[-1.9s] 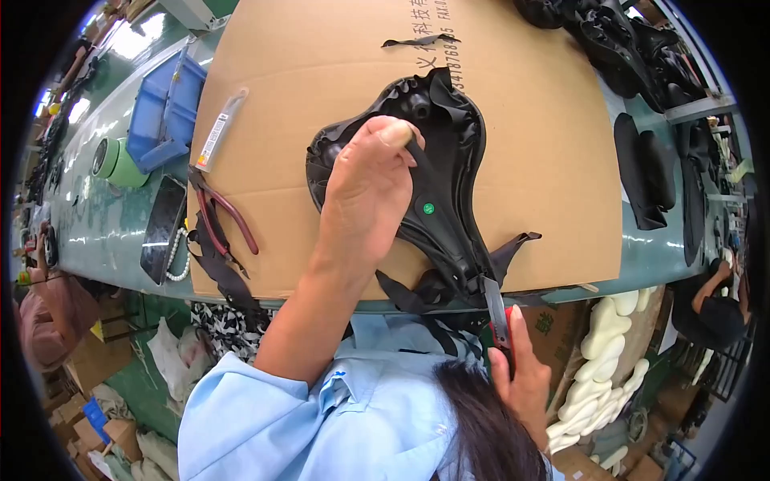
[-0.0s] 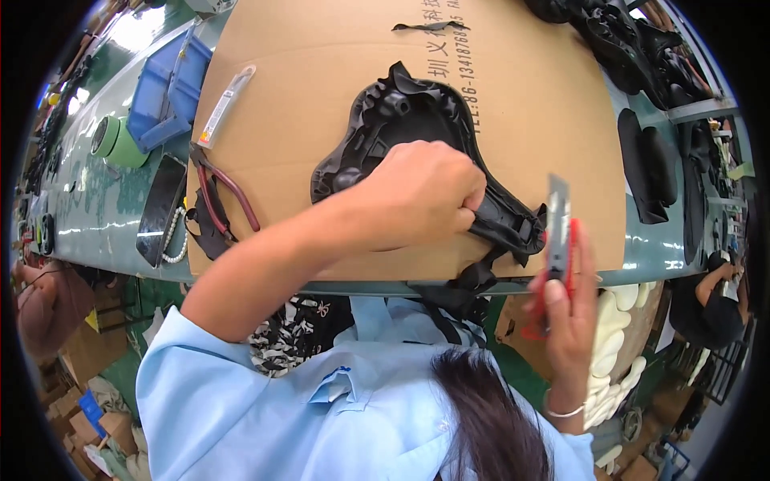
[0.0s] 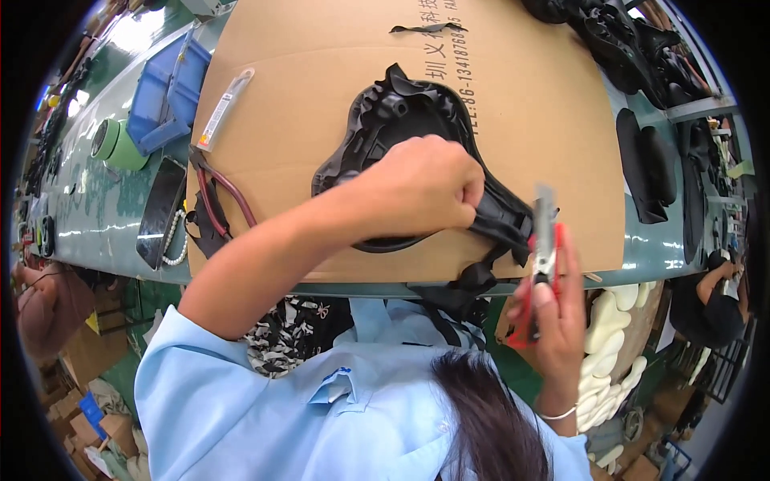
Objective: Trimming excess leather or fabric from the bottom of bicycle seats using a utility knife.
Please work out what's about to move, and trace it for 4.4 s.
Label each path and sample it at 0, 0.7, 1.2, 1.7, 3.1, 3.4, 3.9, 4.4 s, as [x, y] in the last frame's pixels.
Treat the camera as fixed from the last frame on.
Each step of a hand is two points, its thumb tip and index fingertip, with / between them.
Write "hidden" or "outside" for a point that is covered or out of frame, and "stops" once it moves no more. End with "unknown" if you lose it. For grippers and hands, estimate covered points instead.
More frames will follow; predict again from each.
red utility knife: [543, 262] [531, 259] [470, 115] [497, 206] [507, 205] [497, 226] [503, 222] [473, 254]
black bicycle seat: [415, 162] [424, 136] [402, 216] [398, 214] [363, 201] [391, 193] [379, 177] [367, 167]
long black leather strip: hidden hidden hidden hidden hidden [519, 103] [445, 167] [417, 106]
left hand: [462, 207]/[455, 199] [480, 110]/[468, 100] [422, 177]/[410, 164] [437, 211]/[420, 214] [466, 136]/[447, 132] [533, 59]/[517, 91] [430, 157]/[428, 142] [432, 69]/[411, 84]
right hand: [540, 286]/[558, 231] [519, 285]/[502, 246] [464, 142]/[471, 120] [527, 239]/[493, 185] [503, 231]/[507, 178] [486, 259]/[508, 206] [508, 243]/[506, 193] [473, 279]/[483, 228]

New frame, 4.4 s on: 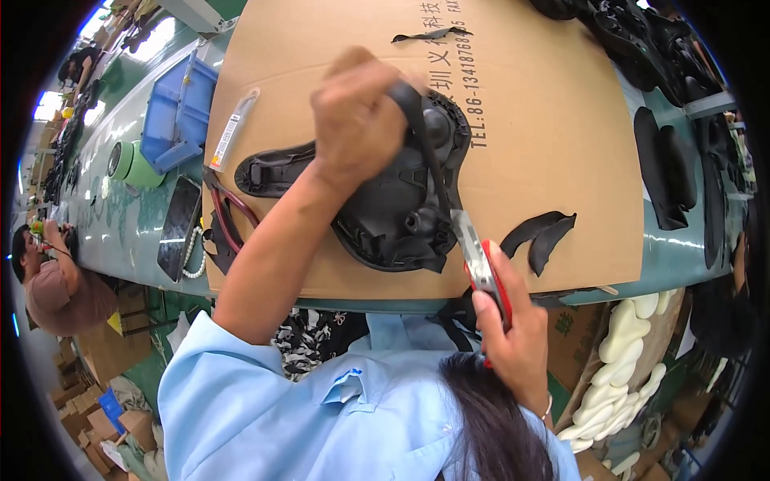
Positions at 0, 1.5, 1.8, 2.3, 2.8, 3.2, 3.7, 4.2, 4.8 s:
red utility knife: [481, 274] [522, 314] [506, 335] [488, 330] [612, 74] [584, 12] [566, 222] [522, 261] [475, 218]
black bicycle seat: [379, 183] [432, 289] [428, 277] [421, 276] outside hidden hidden hidden hidden
black bicycle seat: hidden hidden hidden hidden hidden hidden [460, 112] [391, 185] [386, 185]
long black leather strip: [419, 126] [378, 163] [290, 150] [233, 160] [271, 60] [493, 228] hidden hidden hidden
left hand: [432, 87]/[412, 103] [419, 166]/[373, 189] [244, 123]/[245, 155] [195, 144]/[215, 146] [272, 23]/[284, 26] [495, 188]/[527, 181] [425, 90]/[414, 56] [463, 185]/[424, 191] [424, 195]/[407, 201]
right hand: [481, 299]/[491, 248] [527, 342]/[537, 285] [495, 357]/[524, 308] [488, 348]/[514, 303] [585, 76]/[593, 65] [571, 7]/[572, 1] [532, 233]/[531, 189] [495, 284]/[507, 252] [485, 251]/[482, 191]

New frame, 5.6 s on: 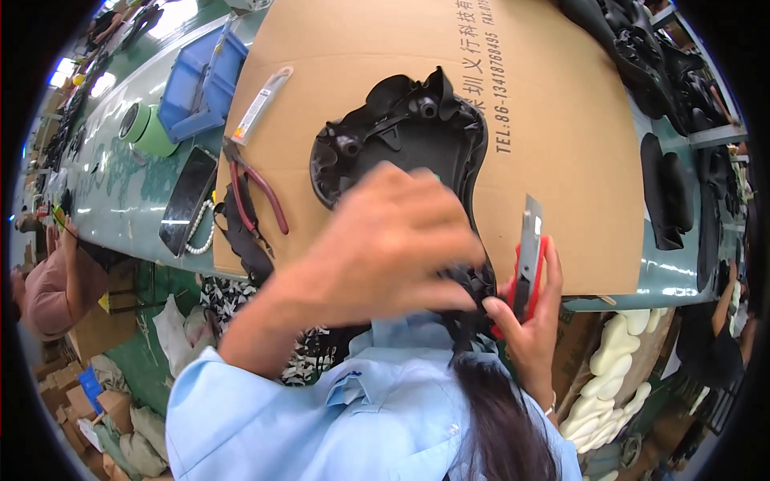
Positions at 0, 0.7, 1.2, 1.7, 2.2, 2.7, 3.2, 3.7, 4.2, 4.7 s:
red utility knife: [526, 267] [498, 273] [537, 278] [507, 278] [507, 273] [501, 278] [542, 253] [546, 182] [519, 235] [530, 273]
black bicycle seat: [421, 174] [430, 164] [450, 170] [455, 175] [457, 169] [465, 163] [457, 174] [415, 181] [419, 183] [423, 181]
left hand: [464, 280]/[448, 256] [419, 208]/[417, 204] [488, 202]/[479, 193] [510, 173]/[496, 169] [502, 198]/[492, 190] [517, 183]/[509, 178] [477, 85]/[470, 70] [477, 197]/[444, 200] [475, 216]/[466, 220] [462, 198]/[456, 204]
right hand: [487, 301]/[548, 237] [512, 293]/[477, 250] [544, 286]/[555, 237] [521, 274]/[521, 234] [514, 274]/[520, 234] [507, 272]/[514, 229] [511, 259]/[523, 228] [520, 207]/[531, 194] [549, 277]/[534, 216] [530, 298]/[554, 244]

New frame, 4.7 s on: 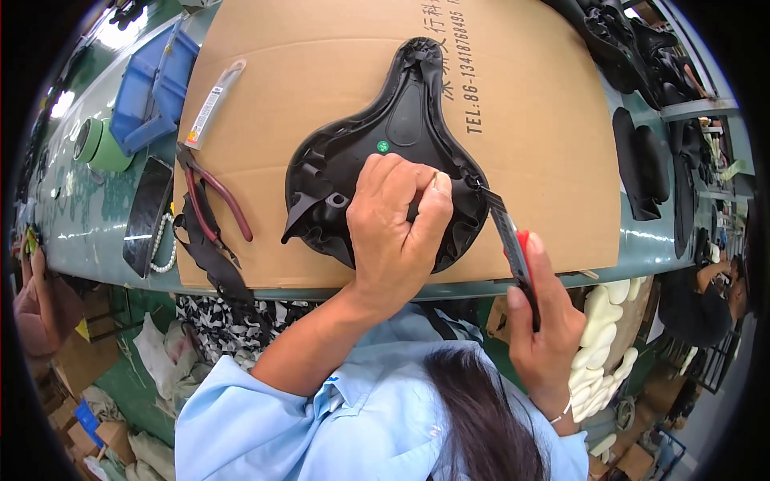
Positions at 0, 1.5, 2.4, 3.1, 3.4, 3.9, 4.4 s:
red utility knife: [517, 259] [493, 217] [484, 233] [529, 207] [527, 242] [506, 319] [586, 108]
black bicycle seat: [391, 168] [355, 226] [357, 188] [418, 267] [419, 280] [421, 275] [408, 100]
long black leather strip: hidden [462, 123] [449, 154] [411, 153] [434, 103] [126, 95] [260, 58]
left hand: [440, 184]/[433, 191] [465, 114]/[434, 142] [444, 145]/[426, 140] [404, 124]/[413, 163] [445, 26]/[441, 80] unknown
right hand: [518, 284]/[541, 227] [500, 251]/[501, 190] [484, 256]/[480, 205] [537, 220]/[513, 180] [537, 267]/[523, 211] [500, 344]/[519, 293] [555, 104]/[563, 89]

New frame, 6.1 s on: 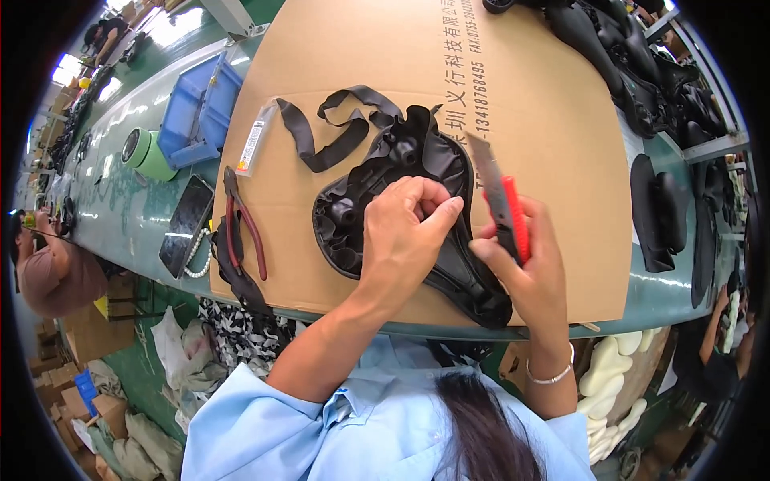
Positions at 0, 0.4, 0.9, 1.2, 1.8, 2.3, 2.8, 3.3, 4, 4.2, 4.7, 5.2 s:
red utility knife: [503, 207] [487, 250] [508, 271] [529, 316] [506, 340] [468, 341] [485, 307] [505, 296] [469, 322] [454, 350] [492, 167] [515, 259]
black bicycle seat: [411, 216] [408, 222] [406, 221] [410, 219] [409, 208] [398, 212] [412, 197] [413, 193] [426, 224] [420, 225] [433, 242] [392, 242]
short black leather strip: hidden hidden [454, 230] [455, 236] [462, 234] [408, 167] hidden hidden hidden hidden hidden hidden
left hand: [457, 206]/[442, 210] [444, 214]/[433, 222] [447, 219]/[435, 225] [450, 225]/[439, 224] [459, 207]/[446, 224] [381, 145]/[378, 189] [416, 236]/[420, 225] [423, 232]/[418, 225] [487, 226]/[474, 221] [489, 193]/[477, 192] [428, 235]/[420, 232] [448, 246]/[438, 249]
right hand: [482, 244]/[500, 210] [501, 277]/[503, 229] [518, 285]/[506, 242] [544, 327]/[526, 289] [499, 363]/[519, 322] [466, 358]/[486, 316] [490, 323]/[504, 287] [523, 318]/[491, 282] [473, 330]/[476, 286] [468, 354]/[458, 305] [476, 192]/[487, 172] [529, 280]/[521, 228]

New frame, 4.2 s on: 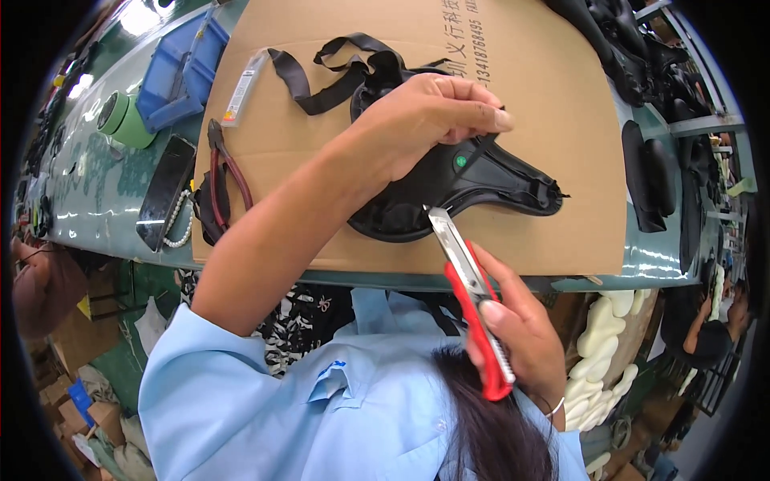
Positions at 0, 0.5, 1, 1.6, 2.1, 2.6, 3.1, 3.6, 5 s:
red utility knife: [475, 301] [502, 113] [534, 201] [528, 226] [513, 248] [522, 217] [516, 220] [503, 231] [518, 306]
black bicycle seat: [436, 162] [442, 188] [401, 186] [402, 189] [411, 180] [435, 151] [428, 136] [407, 130] [469, 239]
long black leather strip: hidden hidden hidden [477, 171] [482, 153] [531, 109] [466, 73] [481, 100] [276, 95]
left hand: [509, 130]/[496, 129] [450, 169]/[441, 166] [463, 188]/[450, 193] [457, 168]/[441, 182] [503, 122]/[479, 145] [563, 98]/[528, 93] [496, 33]/[491, 56] [473, 92]/[460, 94] [59, 111]/[113, 141]
right hand: [495, 302]/[474, 253] [487, 135]/[496, 119] [546, 225]/[540, 167] [537, 251]/[532, 198] [507, 277]/[525, 219] [517, 237]/[538, 190] [516, 238]/[520, 185] [500, 246]/[510, 197] [501, 331]/[539, 290]

